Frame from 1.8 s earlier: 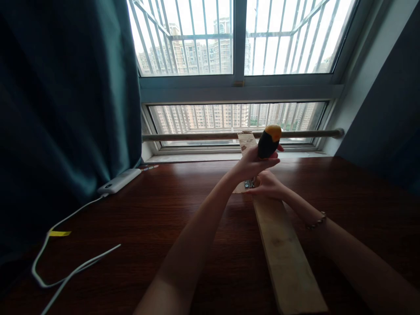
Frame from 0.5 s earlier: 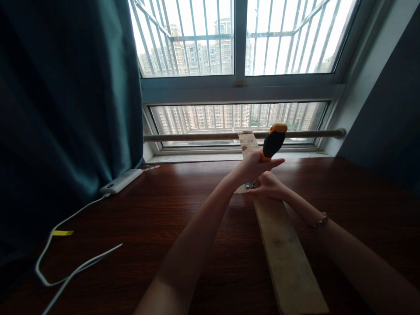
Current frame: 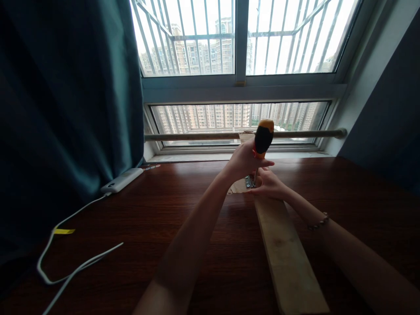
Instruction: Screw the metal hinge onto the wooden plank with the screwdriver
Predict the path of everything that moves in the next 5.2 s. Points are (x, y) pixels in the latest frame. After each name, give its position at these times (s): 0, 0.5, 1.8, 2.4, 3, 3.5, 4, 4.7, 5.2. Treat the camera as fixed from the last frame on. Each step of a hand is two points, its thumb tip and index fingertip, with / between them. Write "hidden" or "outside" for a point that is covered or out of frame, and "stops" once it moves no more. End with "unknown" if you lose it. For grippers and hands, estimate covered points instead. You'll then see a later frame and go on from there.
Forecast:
black and yellow screwdriver: (262, 144) (271, 147) (267, 152) (257, 151) (262, 153) (257, 151) (250, 137) (219, 151) (223, 153)
left hand: (273, 164)/(263, 154) (280, 168)/(276, 162) (280, 165)/(272, 161) (270, 167)/(262, 161) (279, 172)/(267, 164) (267, 166)/(261, 162) (258, 151)/(257, 141) (229, 154)/(222, 153) (234, 158)/(225, 154)

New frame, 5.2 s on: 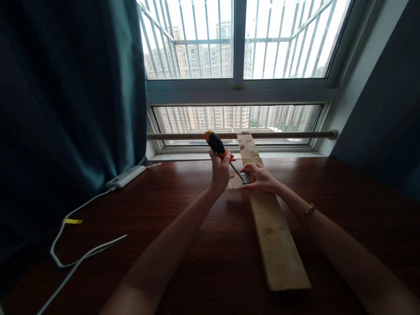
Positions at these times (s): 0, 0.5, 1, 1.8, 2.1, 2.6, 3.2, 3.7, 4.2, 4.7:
black and yellow screwdriver: (220, 150) (220, 149) (222, 149) (222, 149) (220, 150) (225, 150) (236, 161) (232, 156) (233, 156) (236, 158)
long wooden plank: (266, 210) (266, 210) (266, 210) (266, 210) (266, 210) (267, 211) (266, 220) stops
metal hinge: (246, 179) (246, 178) (247, 178) (246, 178) (246, 178) (246, 179) (244, 188) stops
left hand: (230, 154)/(222, 150) (230, 154)/(223, 151) (232, 155)/(225, 152) (232, 151)/(225, 150) (231, 151)/(225, 151) (239, 154)/(230, 150) (248, 169)/(242, 162) (242, 164)/(237, 158) (243, 164)/(238, 159) (246, 171)/(245, 159)
right hand: (244, 188)/(244, 169) (244, 188)/(244, 169) (244, 188)/(244, 170) (244, 188)/(243, 170) (244, 188)/(243, 170) (244, 189)/(243, 171) (242, 198)/(241, 182) stops

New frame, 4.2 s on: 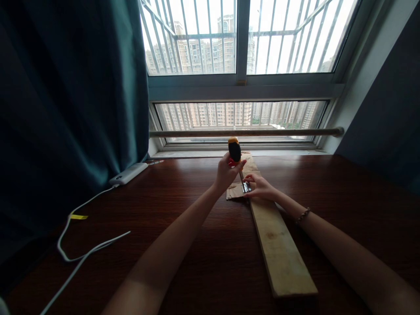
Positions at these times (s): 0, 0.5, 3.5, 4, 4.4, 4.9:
black and yellow screwdriver: (236, 154) (240, 156) (244, 191) (226, 173) (209, 130) (227, 130)
long wooden plank: (268, 220) (269, 221) (264, 192) stops
small wooden block: (234, 192) (234, 192) (234, 192) (239, 169) stops
metal hinge: (246, 187) (246, 188) (246, 168) (246, 164) stops
left hand: (246, 162)/(241, 157) (249, 169)/(248, 157) (254, 186)/(251, 180) (235, 164)/(231, 162) (219, 119)/(213, 122) (237, 123)/(231, 125)
right hand: (245, 197)/(245, 179) (246, 197)/(243, 179) (255, 160)/(253, 165) (248, 165)/(255, 146) (250, 170)/(250, 149) (249, 169)/(254, 149)

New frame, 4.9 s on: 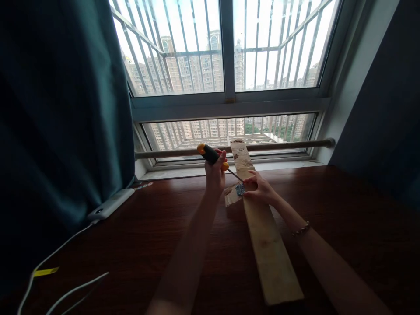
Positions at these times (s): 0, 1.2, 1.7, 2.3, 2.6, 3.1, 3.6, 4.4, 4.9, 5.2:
black and yellow screwdriver: (217, 160) (222, 160) (230, 157) (227, 156) (230, 155) (244, 157) (245, 157) (217, 153) (227, 157) (227, 157)
left hand: (226, 153)/(221, 154) (234, 155)/(229, 155) (240, 163)/(229, 155) (237, 160)/(229, 157) (240, 163)/(234, 157) (252, 169)/(246, 158) (250, 165)/(246, 162) (225, 156)/(217, 146) (234, 164)/(227, 155) (234, 164)/(227, 154)

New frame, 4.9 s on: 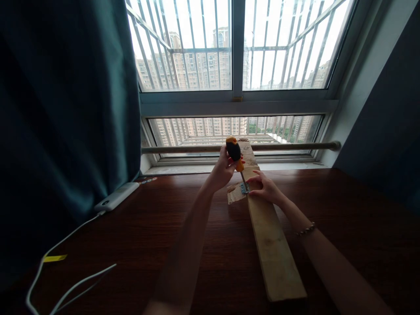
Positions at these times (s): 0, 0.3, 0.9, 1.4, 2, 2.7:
left hand: (242, 162)/(235, 152) (242, 162)/(235, 152) (242, 162)/(236, 152) (243, 161)/(237, 152) (253, 171)/(245, 154) (247, 169)/(240, 159)

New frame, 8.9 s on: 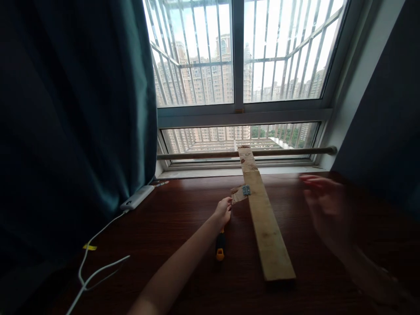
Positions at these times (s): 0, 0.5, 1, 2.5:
small wooden block: (237, 195) (237, 195) (236, 189) (257, 189)
left hand: (233, 199)/(232, 198) (230, 198)/(234, 198) (232, 193)/(231, 193) (271, 221)/(265, 202)

